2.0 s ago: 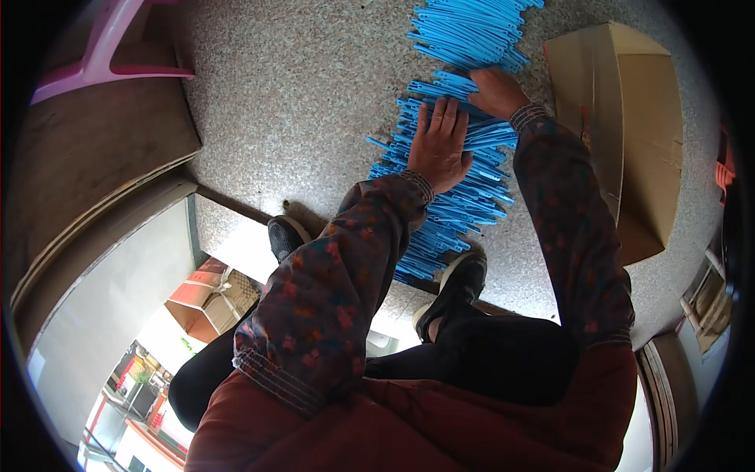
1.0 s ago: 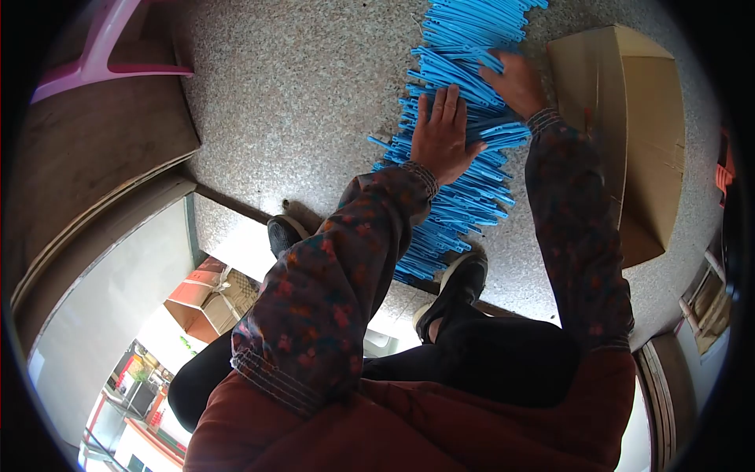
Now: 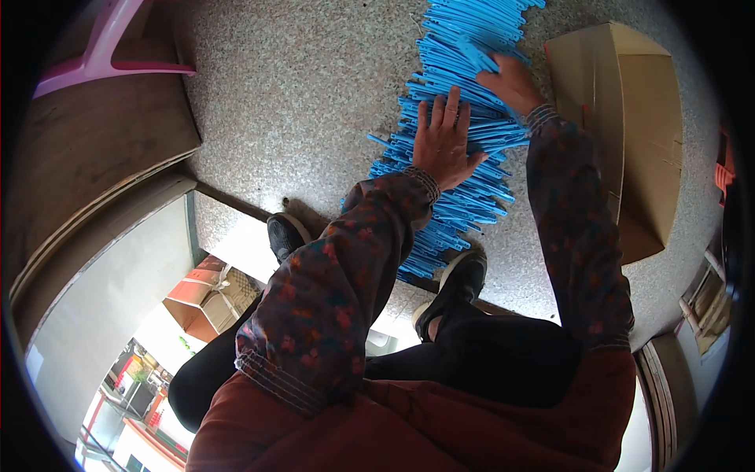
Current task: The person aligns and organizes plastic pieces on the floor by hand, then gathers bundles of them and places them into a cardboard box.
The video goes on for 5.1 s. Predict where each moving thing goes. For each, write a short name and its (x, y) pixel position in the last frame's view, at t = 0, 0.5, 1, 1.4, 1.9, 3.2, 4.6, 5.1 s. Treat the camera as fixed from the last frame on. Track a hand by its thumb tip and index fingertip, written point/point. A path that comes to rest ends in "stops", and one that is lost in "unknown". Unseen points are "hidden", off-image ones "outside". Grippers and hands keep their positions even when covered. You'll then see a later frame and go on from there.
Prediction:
bundle of blue plastic sticks: (483, 61) (470, 66) (471, 72) (507, 55) (488, 51) (464, 51) (489, 100) hidden
left hand: (487, 154)/(465, 104) (486, 156)/(466, 106) (485, 157)/(466, 107) (488, 152)/(467, 100) (493, 124)/(470, 76) (484, 138)/(476, 100) (453, 99)/(479, 78) (451, 89)/(463, 66)
right hand: (476, 75)/(477, 61) (469, 76)/(472, 65) (470, 84)/(471, 67) (490, 64)/(492, 49) (479, 54)/(485, 41) (462, 68)/(468, 54) (516, 125)/(520, 100) (510, 170)/(525, 142)

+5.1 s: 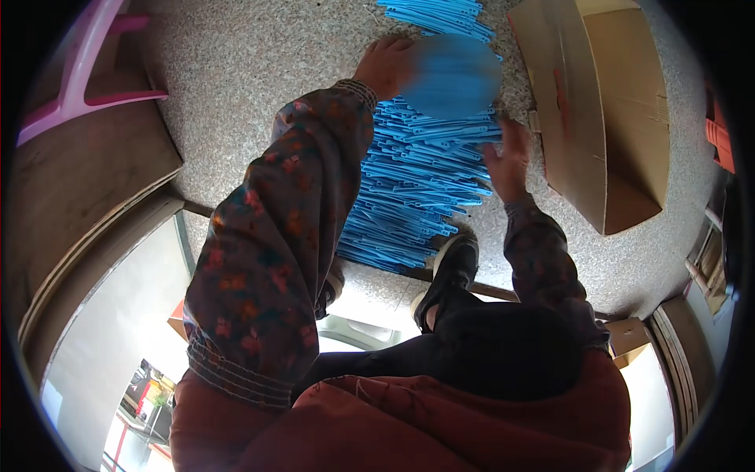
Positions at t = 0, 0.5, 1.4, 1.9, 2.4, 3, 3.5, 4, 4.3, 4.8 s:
bundle of blue plastic sticks: hidden hidden hidden hidden hidden hidden hidden (432, 47) (445, 38) (437, 41)
long pile of blue plastic sticks: (425, 165) (428, 159) (427, 161) (422, 168) (439, 160) (434, 169) stops
left hand: (414, 74)/(424, 49) (403, 90)/(370, 56) (389, 114)/(366, 86) (425, 115)/(397, 73) (448, 92)/(446, 68) (450, 97)/(437, 68) (449, 100)/(435, 70) stops
right hand: (487, 147)/(498, 116) (468, 78)/(480, 50) (479, 132)/(469, 121) (430, 100)/(432, 68) (452, 62)/(449, 46) (437, 29)/(439, 19) (433, 52)/(436, 50) (442, 55)/(445, 52) (443, 50)/(451, 45) (439, 47)/(443, 40)

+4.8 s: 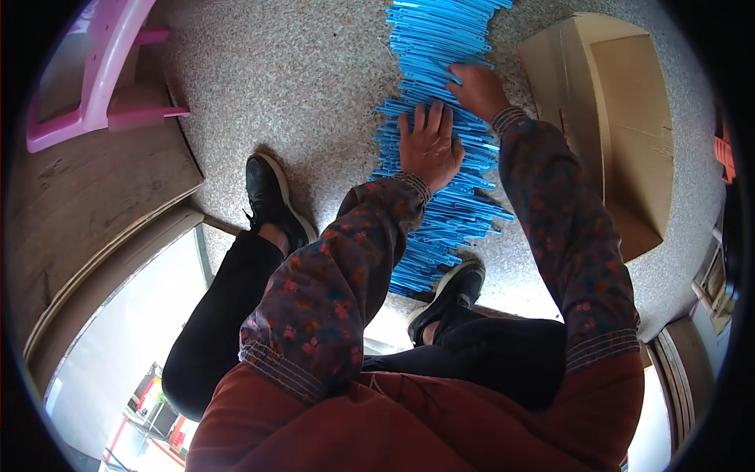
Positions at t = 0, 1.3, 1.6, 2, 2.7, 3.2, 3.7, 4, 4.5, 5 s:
bundle of blue plastic sticks: (448, 77) (457, 61) (455, 79) (451, 82) (455, 69) (461, 70) (437, 79) (435, 91) (442, 90) (441, 71)

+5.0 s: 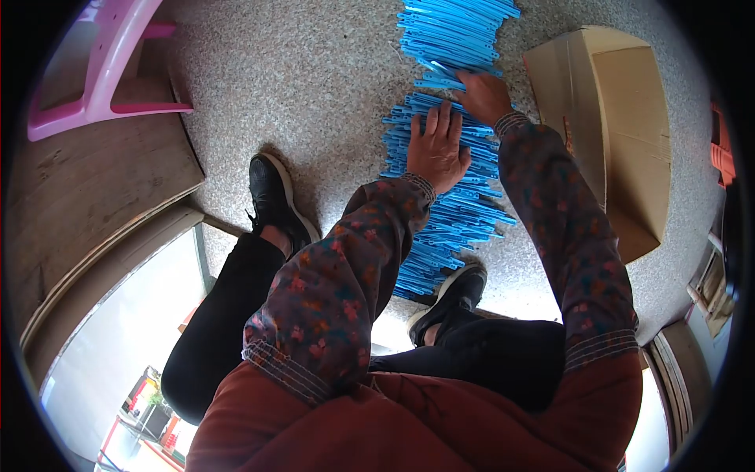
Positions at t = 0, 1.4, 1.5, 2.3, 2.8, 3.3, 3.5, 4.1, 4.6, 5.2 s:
bundle of blue plastic sticks: (449, 77) (453, 71) (448, 80) (448, 82) (458, 74) (456, 77) (456, 79) (459, 64) (465, 62) (504, 65)
right hand: (455, 94)/(457, 78) (456, 81)/(458, 67) (455, 86)/(456, 71) (451, 94)/(454, 78) (461, 89)/(465, 70) (460, 95)/(461, 70) (462, 94)/(464, 77) (458, 74)/(462, 57) (464, 78)/(468, 64) (489, 51)/(488, 60)

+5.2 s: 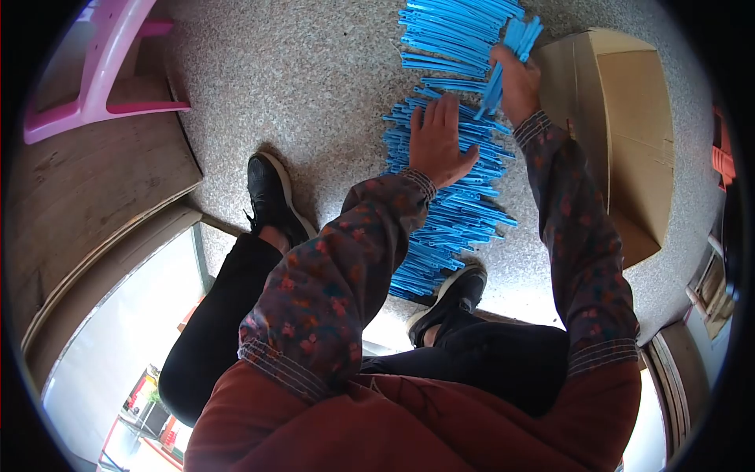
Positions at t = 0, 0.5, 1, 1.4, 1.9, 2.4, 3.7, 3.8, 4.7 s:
bundle of blue plastic sticks: (507, 65) (475, 92) hidden hidden hidden hidden hidden hidden hidden
bundle of blue plastic sticks: hidden hidden (440, 39) (450, 47) (458, 45) (446, 56) (486, 58) (485, 59) (491, 79)
left hand: (470, 145)/(455, 99) (446, 102)/(456, 81) (485, 116)/(467, 73) (483, 128)/(463, 88) (483, 128)/(463, 88) (481, 129)/(461, 89) (476, 125)/(462, 93) (475, 121)/(461, 92) (468, 54)/(457, 75)
right hand: (493, 51)/(492, 59) (480, 107)/(472, 108) (460, 53)/(455, 29) (464, 62)/(464, 46) (464, 67)/(468, 52) (463, 71)/(461, 54) (494, 88)/(493, 67) (494, 81)/(498, 57) (521, 74)/(515, 51)

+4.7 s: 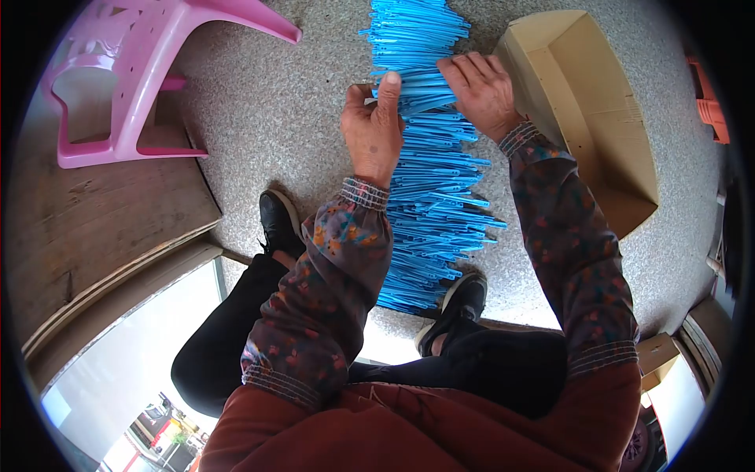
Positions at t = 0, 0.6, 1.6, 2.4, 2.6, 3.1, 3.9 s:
bundle of blue plastic sticks: (422, 90) (409, 86) (433, 78) (451, 85) (443, 86) (428, 97) (419, 104)
left hand: (387, 75)/(392, 94) (309, 111)/(317, 122) (408, 91)/(397, 86) (395, 138)/(385, 138) (404, 102)/(394, 95) (416, 95)/(418, 93) (406, 102)/(410, 94)
right hand: (455, 79)/(441, 62) (474, 84)/(460, 50) (450, 95)/(449, 67) (453, 101)/(436, 93) (446, 104)/(427, 100) (437, 111)/(421, 113) (425, 121)/(414, 108)

